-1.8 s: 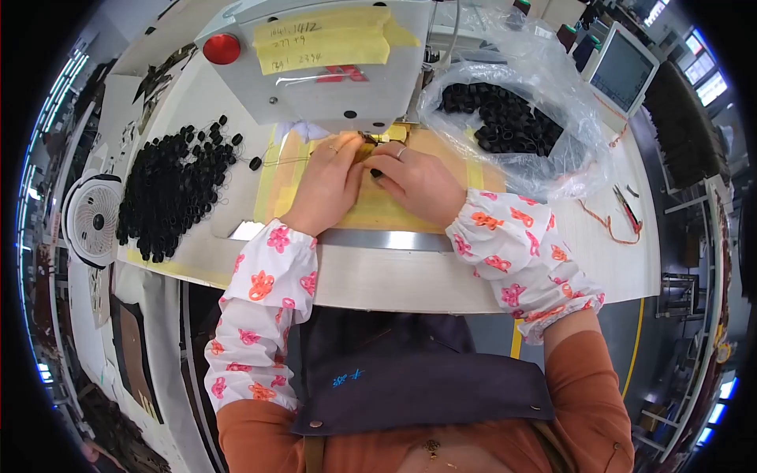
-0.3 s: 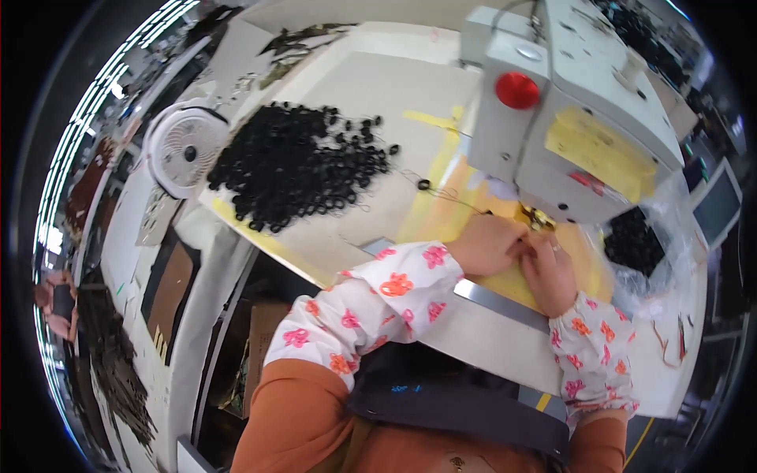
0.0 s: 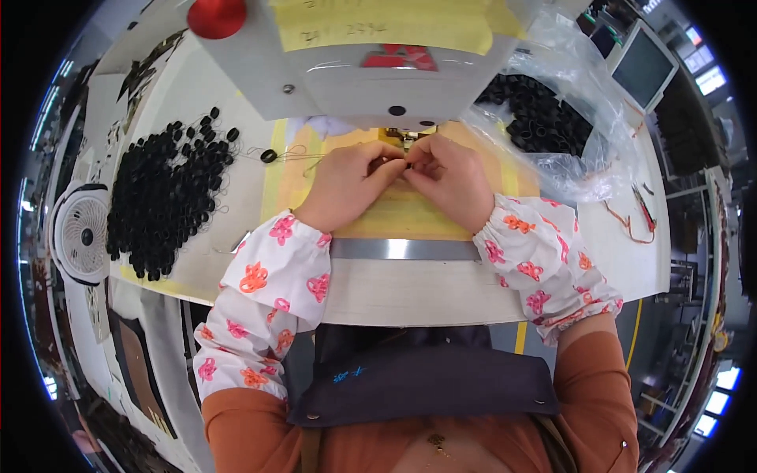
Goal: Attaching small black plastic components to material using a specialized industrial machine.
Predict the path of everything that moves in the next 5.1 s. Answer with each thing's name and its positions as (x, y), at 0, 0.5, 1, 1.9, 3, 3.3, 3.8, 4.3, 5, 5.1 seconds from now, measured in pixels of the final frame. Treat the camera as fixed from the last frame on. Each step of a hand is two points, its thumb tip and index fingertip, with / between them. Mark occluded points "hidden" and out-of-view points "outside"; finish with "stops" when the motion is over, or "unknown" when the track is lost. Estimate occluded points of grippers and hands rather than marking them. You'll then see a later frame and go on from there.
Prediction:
small black loop: (408, 166) (410, 151) (411, 150) (411, 149) (438, 165) (414, 217) (403, 166) (411, 150) stops
left hand: (403, 169)/(399, 161) (406, 155)/(394, 154) (401, 150)/(397, 146) (399, 153)/(390, 154) (418, 179)/(415, 177) (415, 170)/(402, 178) (399, 173)/(399, 160) (402, 154)/(392, 157) (406, 151)/(398, 148) (407, 150)/(396, 148)
right hand: (412, 172)/(414, 156) (426, 154)/(429, 148) (428, 153)/(433, 150) (424, 153)/(436, 153) (436, 169)/(439, 168) (420, 227)/(416, 211) (415, 172)/(423, 169) (428, 153)/(436, 152) stops

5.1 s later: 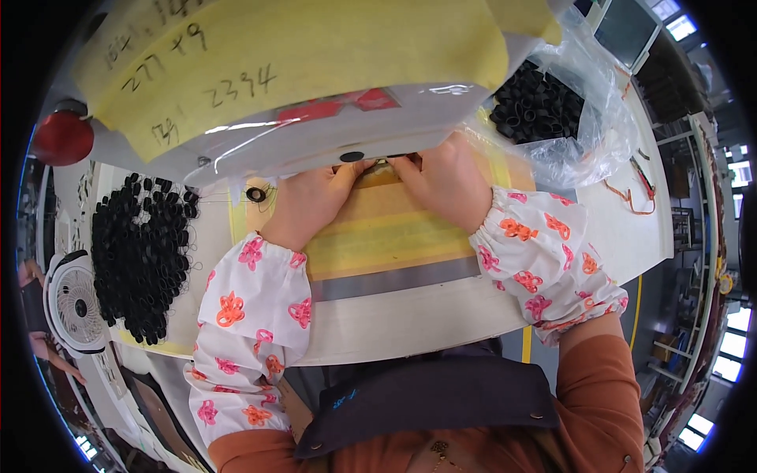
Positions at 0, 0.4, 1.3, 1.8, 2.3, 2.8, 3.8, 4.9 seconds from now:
small black loop: hidden hidden hidden hidden (389, 166) (385, 172) (386, 191) (385, 173)
left hand: (371, 159)/(360, 155) (364, 159)/(354, 158) (302, 193)/(291, 203) (362, 168)/(350, 150) (369, 161)/(353, 157) (361, 165)/(354, 157) (379, 200)/(368, 195) (373, 185)/(369, 168)
right hand: (399, 154)/(408, 150) (398, 156)/(407, 152) (456, 85)/(461, 81) (459, 75)/(462, 65) (400, 178)/(407, 170) (404, 182)/(407, 177) (385, 207)/(386, 187) (396, 179)/(399, 163)

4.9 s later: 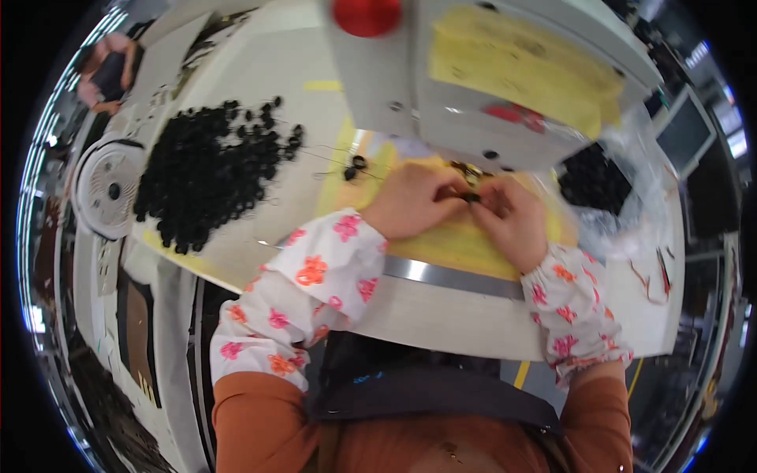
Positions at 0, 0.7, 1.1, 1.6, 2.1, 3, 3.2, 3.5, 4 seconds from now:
small black loop: (471, 197) (470, 185) (469, 183) (461, 182) (468, 173) (486, 204) (490, 212) (464, 200) (468, 187)
left hand: (458, 203)/(459, 190) (461, 184)/(450, 173) (458, 180)/(451, 174) (452, 179)/(446, 178) (459, 177)/(445, 179) (484, 199)/(478, 199) (472, 197)/(459, 199) (459, 206)/(467, 191) (457, 190)/(443, 190)
right hand: (477, 206)/(484, 194) (484, 188)/(489, 186) (484, 184)/(493, 184) (479, 184)/(491, 184) (485, 182)/(496, 185) (475, 256)/(478, 249) (490, 223)/(486, 216) (464, 206)/(476, 200) (483, 191)/(490, 190)

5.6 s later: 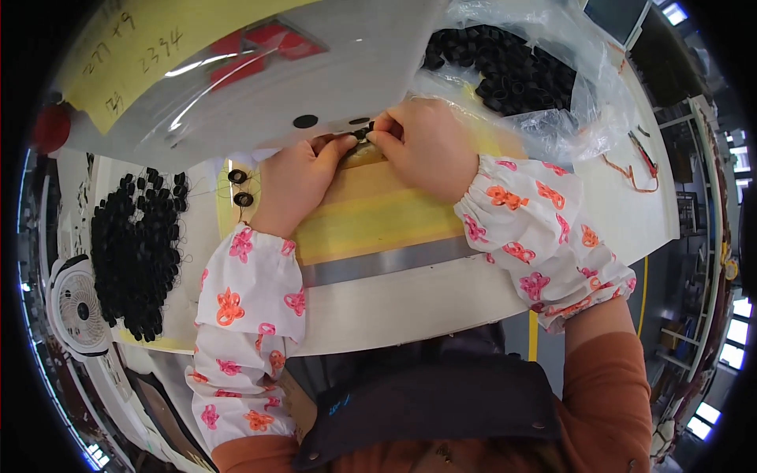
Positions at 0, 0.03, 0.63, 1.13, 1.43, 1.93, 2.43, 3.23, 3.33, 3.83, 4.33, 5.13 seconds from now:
small black loop: (237, 176) (237, 176) (197, 198) stops
small black loop: hidden hidden (428, 62) (402, 117) (385, 154) (373, 157) (371, 160) (358, 151) (356, 145) (353, 136) (357, 131) (353, 126)
left hand: (344, 143)/(333, 153) (347, 142)/(335, 151) (251, 177)/(245, 195) (346, 158)/(330, 137) (344, 147)/(333, 145) (335, 148)/(323, 145) (364, 168)/(356, 161) (351, 158)/(344, 147) (351, 153)/(342, 146) (347, 140)/(337, 142) (351, 137)/(335, 144) (344, 133)/(324, 143)
right hand: (373, 138)/(379, 134) (376, 136)/(383, 132) (428, 70)/(428, 59) (431, 70)/(428, 57) (393, 152)/(381, 141) (381, 163)/(372, 145) (378, 169)/(368, 145) (373, 158)/(374, 144) (375, 147)/(376, 138) (370, 136)/(374, 129) (379, 130)/(386, 125) (363, 127)/(373, 120)

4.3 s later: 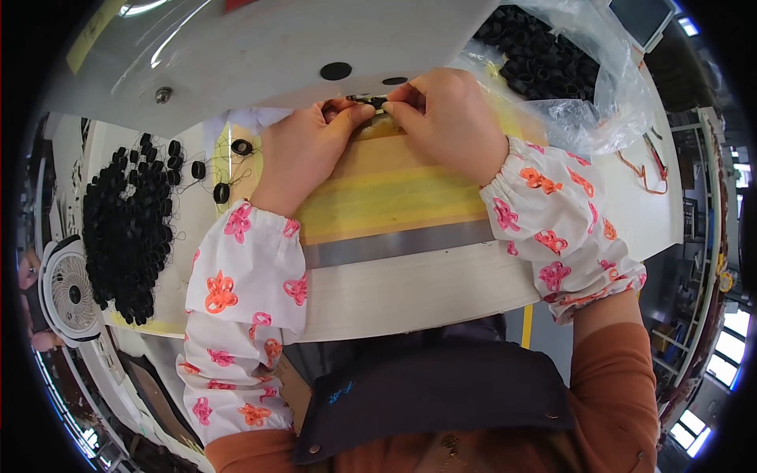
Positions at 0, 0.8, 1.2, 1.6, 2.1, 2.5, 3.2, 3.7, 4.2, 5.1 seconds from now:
small black loop: (376, 103) (371, 97) (376, 131) (362, 217) (370, 141) (369, 121) (375, 115) (375, 113) (366, 109) (362, 101)
left hand: (369, 109)/(349, 116) (362, 104)/(338, 114) (379, 175)/(384, 166) (363, 137)/(371, 127) (363, 149)/(362, 127) (362, 130)/(355, 122) (362, 114)/(345, 125) (367, 113)/(345, 123) (360, 111)/(337, 129) (232, 150)/(228, 163)
right hand: (401, 103)/(408, 99) (383, 99)/(394, 92) (382, 134)/(390, 131) (360, 212)/(360, 199) (379, 136)/(392, 133) (382, 121)/(392, 112) (398, 108)/(402, 105) (394, 110)/(403, 104) (387, 107)/(397, 102) (480, 44)/(496, 38)

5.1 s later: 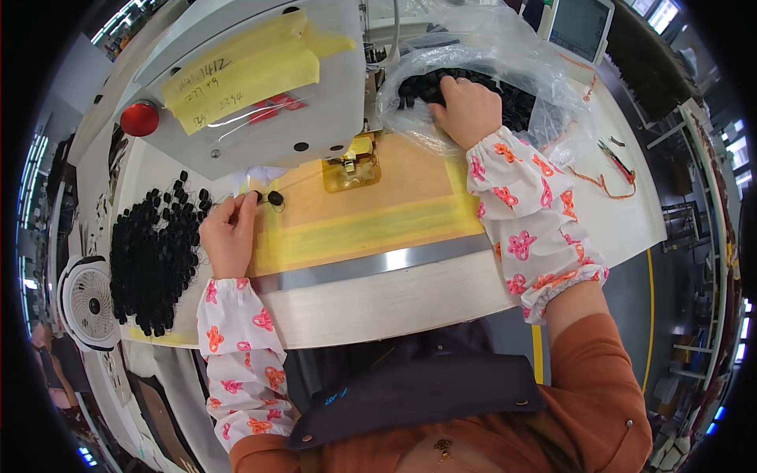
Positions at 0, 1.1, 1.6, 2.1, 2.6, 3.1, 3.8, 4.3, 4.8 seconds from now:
small black loop: hidden hidden (352, 179) (356, 168) (356, 167) (354, 164) (351, 166) (353, 168) (368, 183)
left hand: (252, 198)/(248, 208) (356, 189)/(349, 185) (354, 188)/(348, 184) (349, 177)/(342, 173) (349, 174)/(343, 170) (344, 167)/(339, 168) (342, 171)/(334, 175) (337, 174)/(325, 176) (357, 211)/(360, 206)
right hand: (436, 103)/(449, 95) (364, 194)/(352, 177) (362, 194)/(358, 180) (370, 171)/(375, 164) (366, 167)/(372, 160) (364, 163)/(371, 155) (367, 165)/(372, 164) (366, 170)/(371, 164) (364, 193)/(369, 185)

